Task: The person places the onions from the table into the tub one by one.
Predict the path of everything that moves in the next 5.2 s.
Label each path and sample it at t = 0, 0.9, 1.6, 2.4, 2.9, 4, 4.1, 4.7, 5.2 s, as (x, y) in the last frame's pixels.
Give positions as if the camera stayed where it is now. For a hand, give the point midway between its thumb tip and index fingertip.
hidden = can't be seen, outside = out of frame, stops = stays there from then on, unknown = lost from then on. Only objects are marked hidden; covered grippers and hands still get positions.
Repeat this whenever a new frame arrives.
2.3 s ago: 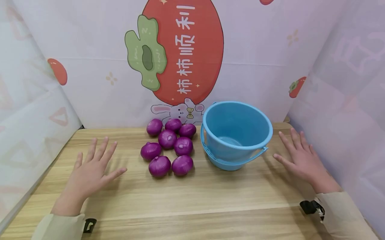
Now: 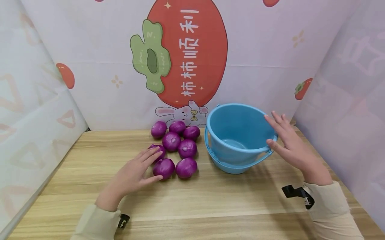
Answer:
purple onion: (164, 169) (164, 169) (164, 169) (164, 171) (164, 171) (163, 172) (162, 172) (160, 168) (154, 162)
left hand: (161, 165) (168, 169) (168, 170) (168, 172) (168, 172) (168, 173) (167, 172) (165, 169) (159, 163)
right hand: (267, 129) (259, 132) (258, 134) stops

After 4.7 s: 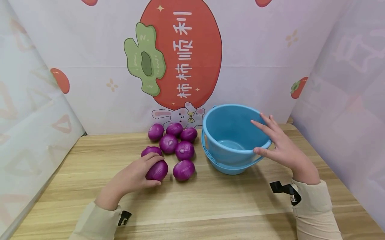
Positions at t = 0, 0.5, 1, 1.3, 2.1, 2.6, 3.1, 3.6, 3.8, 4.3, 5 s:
purple onion: (156, 171) (150, 165) (152, 162) (152, 161) (156, 160) (159, 155) (164, 154) (169, 154) (172, 152) (177, 151) (185, 145)
left hand: (161, 172) (156, 166) (156, 164) (156, 163) (161, 160) (164, 157) (171, 156) (175, 156) (178, 154) (183, 153) (191, 148)

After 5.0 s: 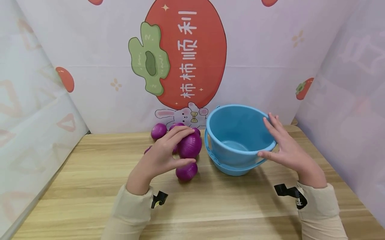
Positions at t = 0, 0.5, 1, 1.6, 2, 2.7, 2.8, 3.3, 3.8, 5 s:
purple onion: (189, 145) (201, 141) (209, 137) (220, 133) (225, 132) (229, 131) (230, 131) (231, 131) (233, 140) hidden
left hand: (195, 148) (207, 144) (216, 141) (227, 137) (231, 137) (236, 134) (236, 134) (237, 134) (238, 135) (226, 130)

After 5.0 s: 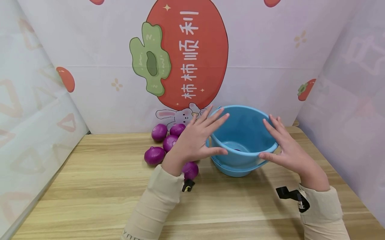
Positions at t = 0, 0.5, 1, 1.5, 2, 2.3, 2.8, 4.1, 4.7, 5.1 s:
left hand: (228, 131) (224, 135) (221, 140) (215, 145) (209, 148) (205, 152) (201, 156) (198, 170) (196, 172) (196, 173)

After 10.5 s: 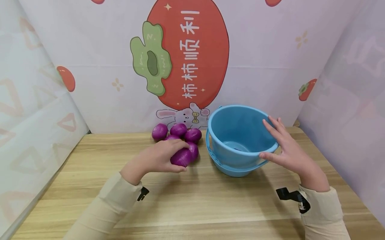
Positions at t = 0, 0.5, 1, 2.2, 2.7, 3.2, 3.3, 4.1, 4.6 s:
purple onion: (181, 157) (184, 152) (185, 150) (200, 141) (208, 139) (215, 136) (216, 136) (230, 134) (232, 131)
left hand: (188, 160) (189, 154) (190, 152) (208, 144) (216, 144) (223, 141) (224, 140) (238, 139) (240, 135)

